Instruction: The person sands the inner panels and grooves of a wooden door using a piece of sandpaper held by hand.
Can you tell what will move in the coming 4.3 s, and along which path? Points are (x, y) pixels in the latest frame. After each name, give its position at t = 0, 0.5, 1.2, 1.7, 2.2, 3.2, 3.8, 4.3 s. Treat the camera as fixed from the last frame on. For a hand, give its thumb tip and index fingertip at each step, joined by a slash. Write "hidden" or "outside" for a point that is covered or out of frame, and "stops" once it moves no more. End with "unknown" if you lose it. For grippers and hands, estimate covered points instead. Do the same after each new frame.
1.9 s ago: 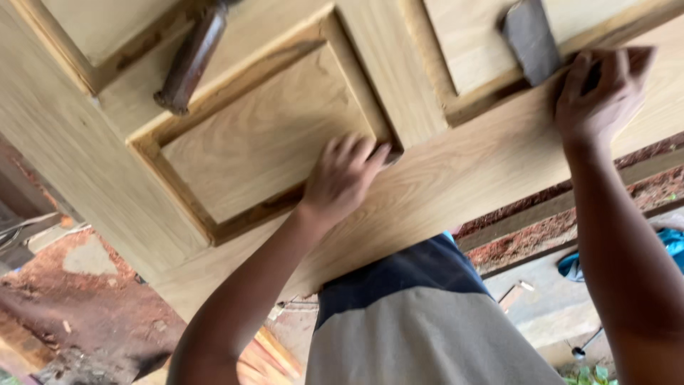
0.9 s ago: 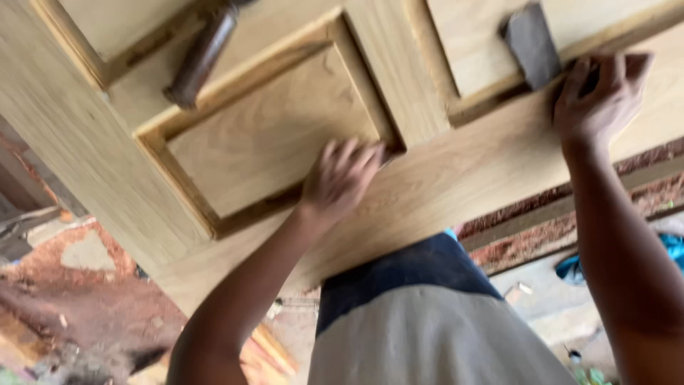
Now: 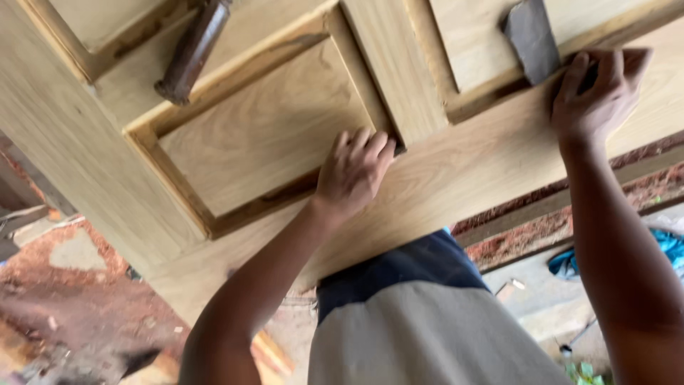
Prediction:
folded brown-grey sandpaper: (397, 150) (385, 158) (319, 172) (379, 150) (352, 153) (384, 146) (340, 164) (380, 152)
left hand: (393, 152)/(387, 150) (368, 168)/(379, 150) (321, 173)/(309, 175) (382, 146)/(362, 151) (364, 153)/(342, 158) (389, 149)/(370, 145) (352, 161)/(331, 164) (385, 154)/(365, 151)

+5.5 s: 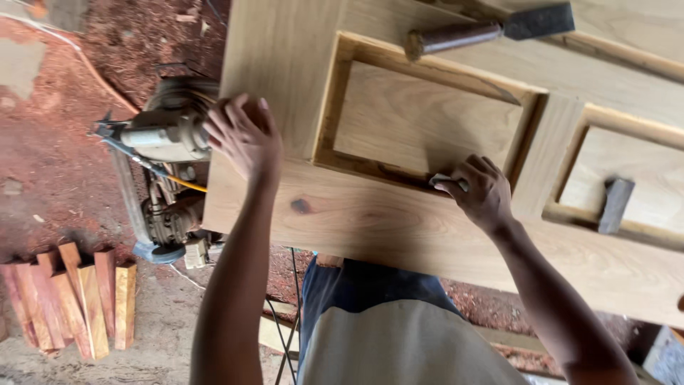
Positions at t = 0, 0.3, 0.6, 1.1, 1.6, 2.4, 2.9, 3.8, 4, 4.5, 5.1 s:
folded light grey sandpaper: (447, 183) (398, 172) (373, 163) (426, 179) (413, 172) (382, 166) (371, 162) (423, 178) (341, 156) (354, 131) (469, 206)
right hand: (440, 184)/(455, 180) (391, 173)/(403, 173) (363, 168)/(380, 165) (418, 182)/(434, 177) (406, 172)/(425, 174) (374, 169)/(382, 164) (365, 168)/(382, 165) (418, 181)/(434, 180) (336, 162)/(356, 158) (352, 139)/(376, 128) (475, 207)/(484, 208)

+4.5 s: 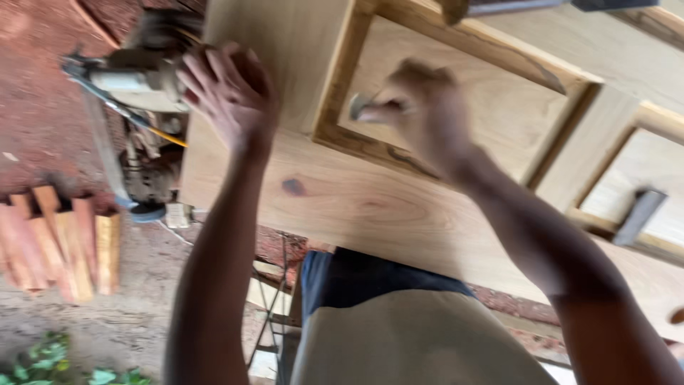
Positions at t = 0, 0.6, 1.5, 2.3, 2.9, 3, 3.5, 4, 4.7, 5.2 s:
folded light grey sandpaper: (360, 107) (480, 204) (598, 263) stops
dark grey sandpaper piece: (639, 216) (639, 216) (645, 206) (452, 181) (395, 163) (334, 142) (381, 153) (404, 167) (460, 188) (332, 141)
left hand: (249, 55)/(228, 59) (245, 52)/(233, 52) (246, 50)/(241, 50) (238, 54)/(226, 57) (234, 56)/(218, 58) (236, 57)/(216, 59) (235, 58)/(229, 61) (237, 57)/(232, 62) (234, 55)/(224, 59) (235, 58)/(223, 64)
right hand: (356, 117)/(387, 106) (487, 206)/(498, 209) (626, 208)/(664, 197) (451, 184)/(453, 169) (414, 173)/(404, 163) (350, 132)/(330, 132) (395, 162)/(379, 150) (416, 169)/(407, 164) (469, 192)/(460, 188) (348, 140)/(330, 141)

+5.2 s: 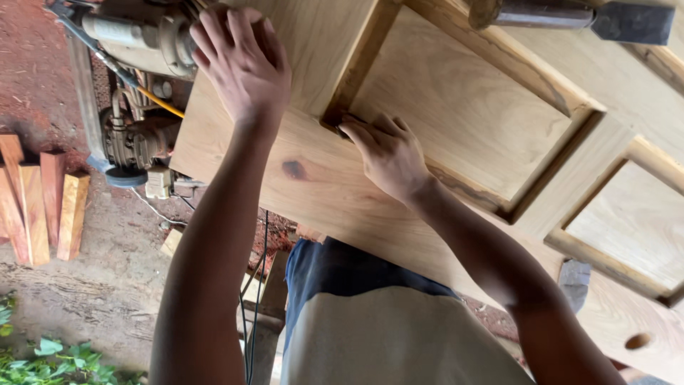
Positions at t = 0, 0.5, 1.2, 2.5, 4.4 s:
folded brown-grey sandpaper: (264, 41) (264, 36) (262, 39) (404, 154) (493, 196)
dark grey sandpaper piece: (345, 127) (392, 148) (336, 125) hidden (574, 274)
left hand: (263, 23)/(248, 26) (263, 21)/(253, 22) (262, 23)/(253, 24) (406, 156)/(401, 149) (484, 197)/(479, 184)
right hand: (362, 129)/(344, 127) (411, 157)/(389, 141) (354, 145)/(334, 118) (582, 256)/(605, 262) (584, 261)/(586, 267)

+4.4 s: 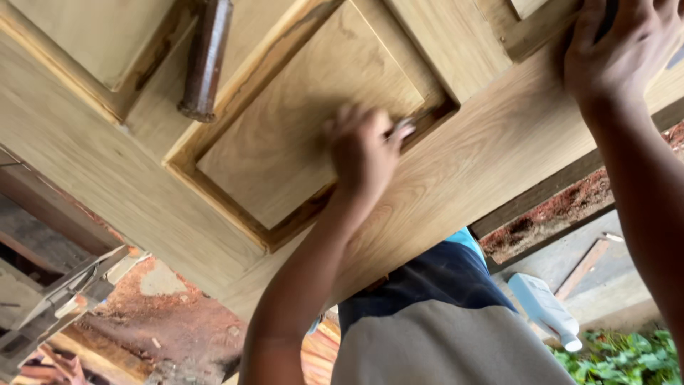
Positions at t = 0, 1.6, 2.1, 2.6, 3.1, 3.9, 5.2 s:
folded brown-grey sandpaper: (400, 129) (426, 105) (406, 126) (382, 160) (354, 168) (388, 146) (359, 171)
dark grey sandpaper piece: (607, 18) hidden (611, 3) (598, 20) (603, 12) stops
left hand: (401, 135)/(373, 149) (417, 109)/(396, 121) (413, 129)/(389, 135) (396, 147)/(373, 159) (351, 186)/(317, 164) (391, 162)/(406, 141) (362, 173)/(381, 156)

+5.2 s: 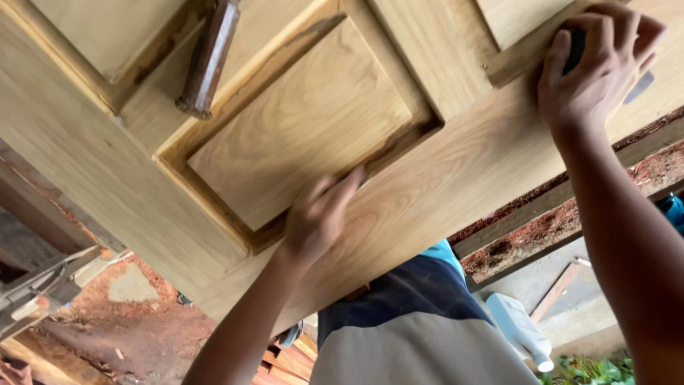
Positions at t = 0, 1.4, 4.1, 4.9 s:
folded brown-grey sandpaper: (344, 178) (300, 201) (334, 176) (348, 169)
left hand: (348, 179)/(366, 164) (309, 206)/(288, 210) (351, 167)/(323, 187) (356, 166)/(331, 181)
right hand: (565, 36)/(573, 32) (559, 38)/(562, 31) (579, 36)/(577, 58) (564, 33)/(582, 13)

